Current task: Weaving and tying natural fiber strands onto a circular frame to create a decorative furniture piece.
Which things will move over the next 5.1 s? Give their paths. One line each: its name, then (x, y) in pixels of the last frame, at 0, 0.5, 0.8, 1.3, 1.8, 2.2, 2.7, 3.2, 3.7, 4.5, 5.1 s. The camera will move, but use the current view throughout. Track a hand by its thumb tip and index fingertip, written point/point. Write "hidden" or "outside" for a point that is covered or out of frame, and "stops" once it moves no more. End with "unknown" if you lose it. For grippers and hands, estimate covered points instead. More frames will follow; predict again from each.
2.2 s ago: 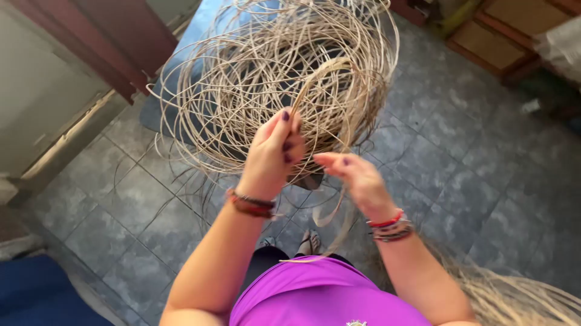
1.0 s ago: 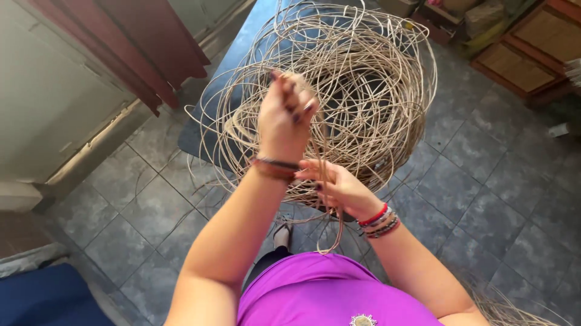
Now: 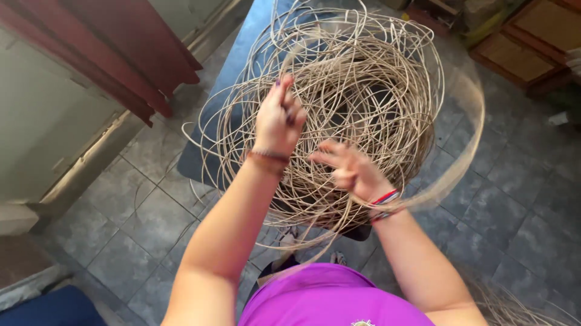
small bunch of long fiber strands: (454, 81) (390, 30) (353, 28) hidden hidden hidden hidden hidden hidden hidden hidden
tan fiber strand: hidden hidden hidden hidden (355, 209) (359, 158) (354, 198) (420, 191) (413, 213) (423, 204) (453, 221)
left hand: (280, 82)/(290, 77) (271, 82)/(269, 65) (272, 106)/(266, 91) (309, 151)/(317, 140) (324, 116)/(326, 103) (336, 177)/(336, 182) (349, 144)/(356, 156) (385, 253)/(401, 225) (380, 125)/(393, 130) (406, 203)/(433, 190) (435, 252)/(445, 246)
right hand: (344, 143)/(320, 145) (358, 124)/(351, 119) (386, 122)/(365, 132) (353, 179)/(355, 163) (349, 178)/(347, 167) (384, 136)/(366, 128) (382, 206)/(364, 208) (421, 187)/(409, 176) (433, 238)/(408, 246) (423, 209)/(417, 208) (474, 215)/(454, 219)

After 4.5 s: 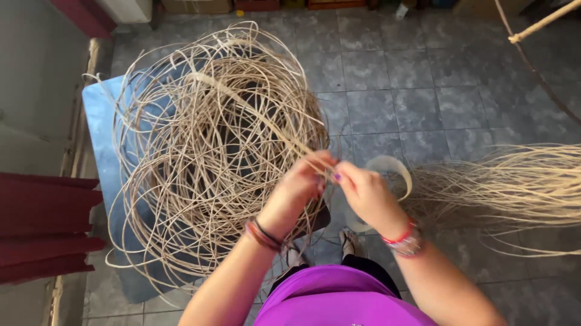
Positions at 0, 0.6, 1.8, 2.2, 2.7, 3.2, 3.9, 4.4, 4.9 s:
tan fiber strand: (334, 174) (361, 172) (524, 280) (552, 298) (566, 290) (580, 256) (580, 186) outside outside
left hand: (320, 185)/(331, 158) (366, 206)/(371, 194) (452, 186)/(463, 196) outside (535, 225)/(548, 226) outside outside (555, 89)/(560, 100) outside
right hand: (338, 177)/(335, 178) (370, 157)/(360, 170) (543, 305)/(526, 303) outside/(575, 278) (562, 295)/(549, 297) (563, 251)/(543, 248) (576, 190)/(550, 204) outside outside

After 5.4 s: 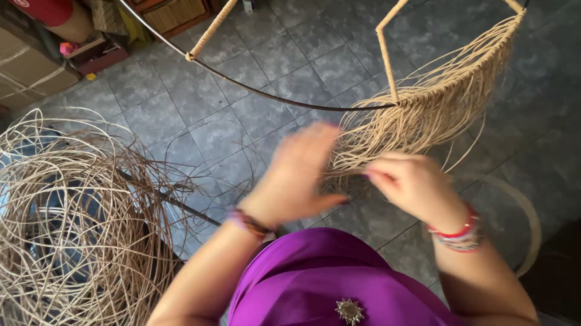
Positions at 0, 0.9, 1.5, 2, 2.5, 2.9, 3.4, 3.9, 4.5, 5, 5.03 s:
tan fiber strand: (359, 172) (342, 153) (331, 155) (306, 142) (269, 118) (244, 76) (307, 135) (314, 139) (313, 125) (307, 133) (308, 134)
left hand: (344, 200)/(340, 130) (282, 162)/(285, 163) (292, 158)/(300, 156) (272, 141)/(278, 139) (225, 164)/(231, 159) (283, 114)/(277, 78) (311, 181)/(307, 189) (309, 124)/(317, 122) (271, 112)/(294, 100) (291, 141)/(284, 141) (283, 141)/(275, 145)
right hand: (370, 174)/(368, 176) (396, 155)/(392, 160) (370, 161)/(357, 161) (344, 152)/(339, 154) (338, 118)/(325, 111) (302, 94)/(298, 93) (316, 148)/(298, 149) (323, 146)/(328, 148) (340, 137)/(332, 132) (324, 141)/(313, 139) (325, 140)/(315, 138)

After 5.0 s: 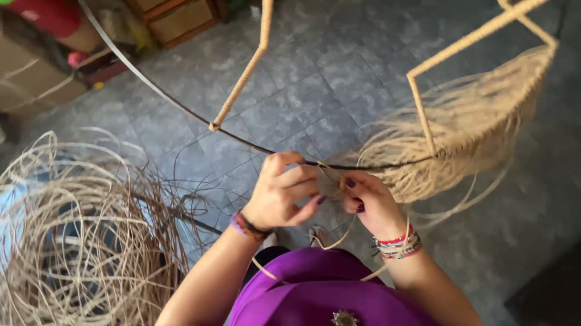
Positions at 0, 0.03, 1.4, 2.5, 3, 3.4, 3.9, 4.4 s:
tan fiber strand: (334, 181) (335, 182) (334, 156) (334, 173) (329, 174) (324, 172) (317, 179) (319, 184)
circular metal frame with fiber fringe: (395, 165) (395, 165) (395, 165) (395, 165) (395, 165) (395, 165) (395, 165) (397, 183)
left hand: (323, 201)/(313, 196) (314, 201)/(304, 200) (264, 191)/(257, 194) (316, 146)/(333, 170) (289, 104)/(299, 134) (270, 90)/(286, 120) (296, 193)/(308, 200) (273, 214)/(285, 232)
right hand: (349, 184)/(338, 181) (350, 183)/(340, 181) (354, 174)/(347, 173) (354, 186)/(353, 179) (349, 201)/(337, 209) (342, 199)/(331, 204) (336, 209)/(322, 202) (331, 183)/(333, 184)

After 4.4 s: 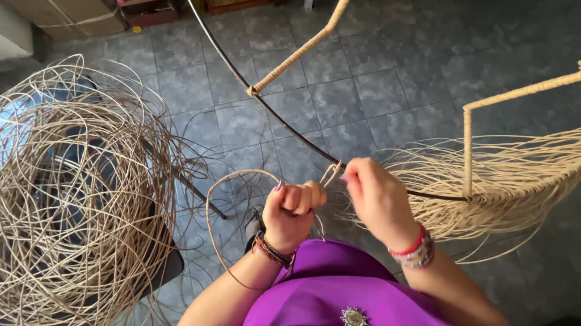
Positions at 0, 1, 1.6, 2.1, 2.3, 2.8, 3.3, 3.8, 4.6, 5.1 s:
tan fiber strand: (329, 177) (284, 135) (303, 106) stops
tan fiber strand: hidden hidden hidden hidden hidden hidden (68, 212) (126, 211) (56, 210) (27, 249)
circular metal frame with fiber fringe: (413, 193) (414, 174) (407, 165) (414, 161) stops
left hand: (279, 186)/(285, 210) (280, 156)/(297, 156) (261, 163)/(265, 130) (185, 235)/(180, 211) (131, 249)/(117, 225) (7, 226)/(4, 203) outside (160, 231)/(172, 234) (120, 279)/(134, 282) (68, 281)/(73, 268)
right hand: (346, 174)/(348, 175) (369, 166)/(372, 159) (360, 156)/(356, 138) (228, 230)/(203, 217) (159, 230)/(132, 217) (90, 169)/(77, 150) (94, 209)/(94, 207) (82, 220)/(74, 198) (66, 249)/(63, 262) (20, 292)/(19, 272)

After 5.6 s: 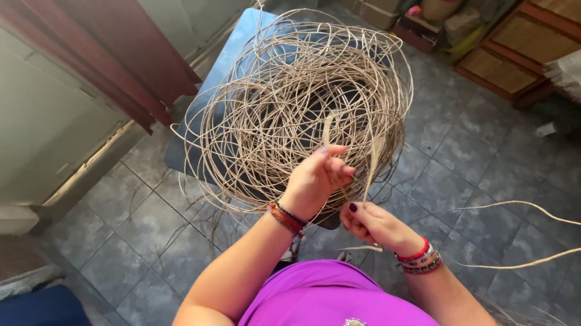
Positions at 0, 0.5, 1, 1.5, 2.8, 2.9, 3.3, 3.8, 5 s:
tan fiber strand: (365, 195) (414, 209) (417, 231) (439, 272) outside outside outside outside outside
left hand: (327, 152)/(344, 148) (380, 228)/(393, 204) (423, 231)/(439, 247) (459, 283)/(449, 305) (495, 198)/(500, 212) (485, 221)/(491, 213) outside outside outside
right hand: (350, 202)/(346, 226) (392, 212)/(387, 229) (385, 256)/(376, 267) (398, 289)/(389, 302) outside outside outside outside outside

